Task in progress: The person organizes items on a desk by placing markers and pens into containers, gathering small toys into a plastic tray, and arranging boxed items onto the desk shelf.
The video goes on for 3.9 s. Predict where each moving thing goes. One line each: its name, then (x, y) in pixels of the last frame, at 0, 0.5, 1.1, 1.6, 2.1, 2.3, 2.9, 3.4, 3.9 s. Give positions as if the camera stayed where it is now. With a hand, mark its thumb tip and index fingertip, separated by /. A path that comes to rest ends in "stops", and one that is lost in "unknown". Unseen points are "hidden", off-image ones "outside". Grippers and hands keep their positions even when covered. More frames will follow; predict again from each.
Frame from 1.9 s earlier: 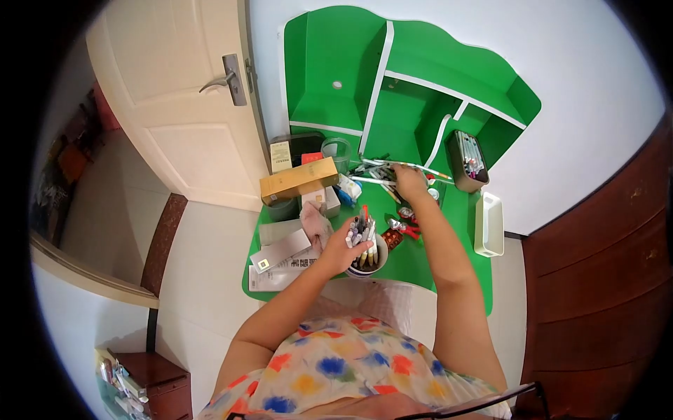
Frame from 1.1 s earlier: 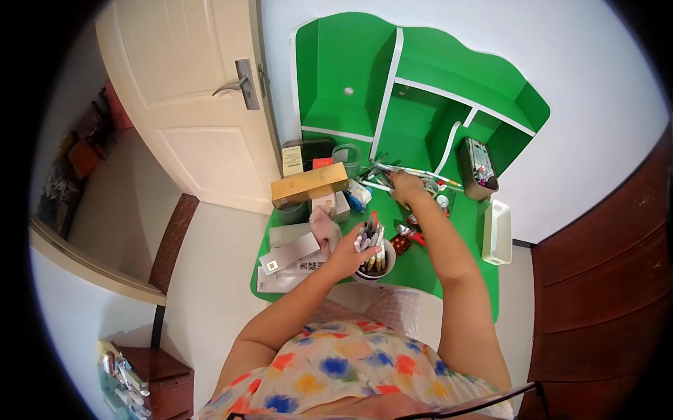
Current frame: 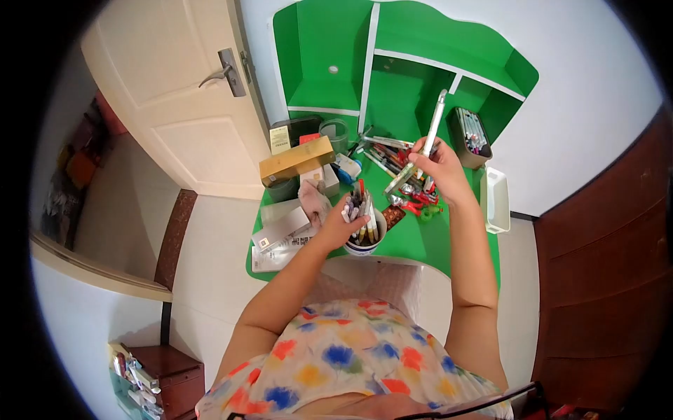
white and olive pens: (422, 152) (380, 201) (380, 222) (372, 219) (372, 211) stops
right hand: (410, 156)/(416, 148) (370, 218)/(377, 205) (380, 226)/(385, 193) (377, 218)/(377, 208) (371, 231)/(373, 199) (374, 222)/(374, 192) (383, 223)/(379, 193) (392, 182)/(395, 160) (386, 169)/(386, 156)

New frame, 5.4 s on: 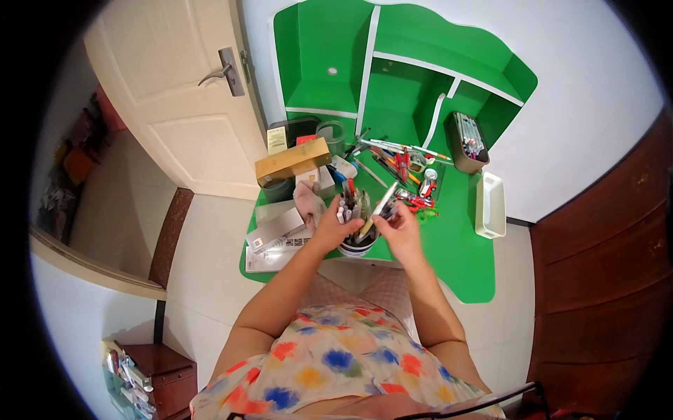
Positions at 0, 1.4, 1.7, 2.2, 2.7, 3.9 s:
gray and black pens: (370, 171) (370, 171) (370, 171) (370, 171) (371, 168) (417, 164)
right hand: (373, 218)/(379, 207) (372, 215)/(378, 213) (387, 184)/(394, 172) (376, 179)/(384, 160) (378, 175)/(382, 164) (411, 162)/(416, 154)

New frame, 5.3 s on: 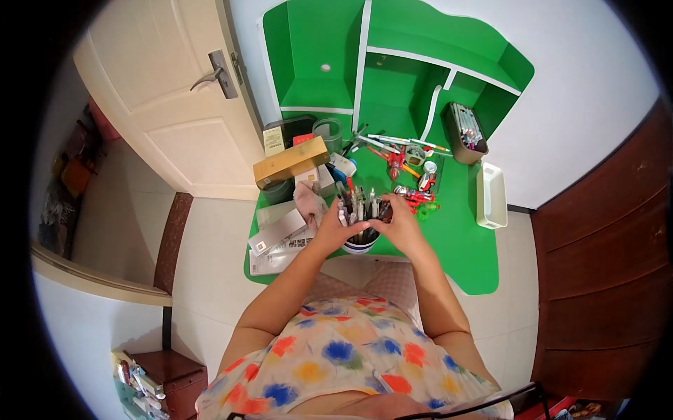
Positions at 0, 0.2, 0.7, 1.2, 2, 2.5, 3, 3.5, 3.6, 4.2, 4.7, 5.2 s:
white and pink pens: (376, 144) (376, 144) (376, 144) (376, 144) (358, 135) (363, 136) (367, 139) (371, 137) (373, 131) (423, 115) (431, 148) (391, 205)
right hand: (373, 220)/(383, 197) (372, 219)/(382, 201) (373, 218)/(377, 196) (391, 194)/(395, 172) (360, 145)/(355, 139) (370, 141)/(370, 136) (371, 153)/(375, 139) (379, 143)/(380, 137) (383, 138)/(382, 128) (414, 119)/(418, 115) (434, 138)/(428, 135) (384, 197)/(382, 189)

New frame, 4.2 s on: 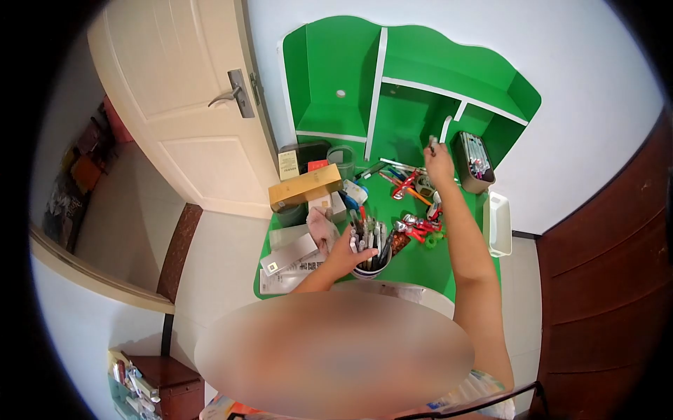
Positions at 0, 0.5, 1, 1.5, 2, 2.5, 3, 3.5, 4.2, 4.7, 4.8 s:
white and pink pens: (433, 146) (441, 181) (400, 234) (387, 252) stops
orange and red pens: (414, 193) (414, 193) (414, 193) (414, 193) (414, 193) (409, 186) (405, 181) (401, 179) (399, 190) (410, 165) (416, 162)
red and silver toy figure: (404, 186) (404, 186) (404, 186) (404, 186) (404, 186) (404, 186) (391, 197) stops
right hand: (425, 150)/(429, 146) (443, 170)/(438, 167) (394, 226)/(393, 219) (397, 227)/(405, 216) (403, 213)/(379, 211) (416, 190)/(407, 190) (403, 172)/(407, 177) (400, 192)/(404, 181) (400, 196)/(395, 190) (406, 162)/(410, 156) (413, 158)/(417, 155)

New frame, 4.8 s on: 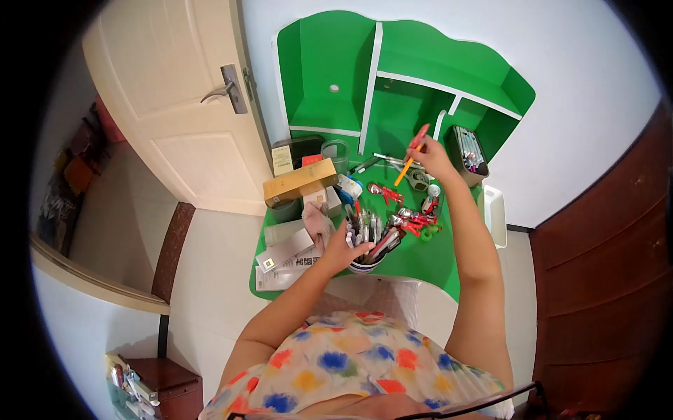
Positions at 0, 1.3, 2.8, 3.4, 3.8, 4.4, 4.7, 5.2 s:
orange and red pens: (411, 155) (378, 244) stops
long white pens: (390, 160) (390, 160) (391, 158) (384, 168) (402, 142) (421, 187) (387, 220) (372, 242)
right hand: (408, 152)/(412, 148) (380, 243)/(382, 226) (399, 178)/(399, 157) (397, 173)/(391, 167) (399, 149)/(400, 143) (411, 181)/(416, 182) (374, 227)/(379, 218) (373, 229)/(372, 224)

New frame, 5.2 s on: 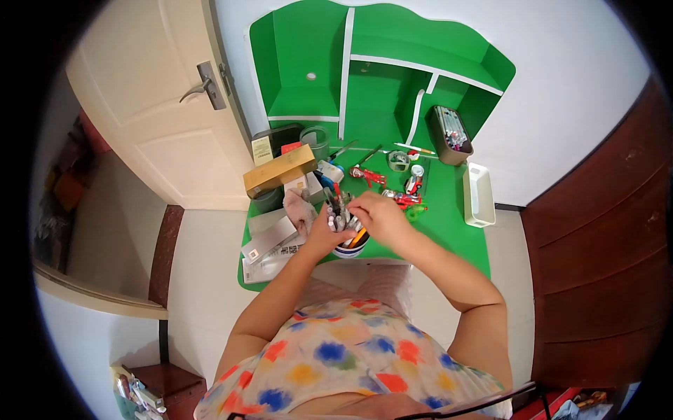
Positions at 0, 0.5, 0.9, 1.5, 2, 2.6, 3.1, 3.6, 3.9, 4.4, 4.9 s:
bunch of white and dark green pens: (415, 149) (415, 149) (415, 149) (405, 144) (408, 142) (368, 140) (351, 149) (349, 142) (373, 114) (424, 183) (359, 237)
right hand: (354, 210)/(353, 206) (363, 187)/(365, 180) (417, 148)/(420, 149) (413, 149)/(413, 147) (414, 147)/(413, 148) (389, 145)/(382, 140) (363, 157)/(342, 147) (363, 147)/(359, 144) (374, 134)/(375, 126) (423, 192)/(425, 185) (356, 240)/(364, 219)

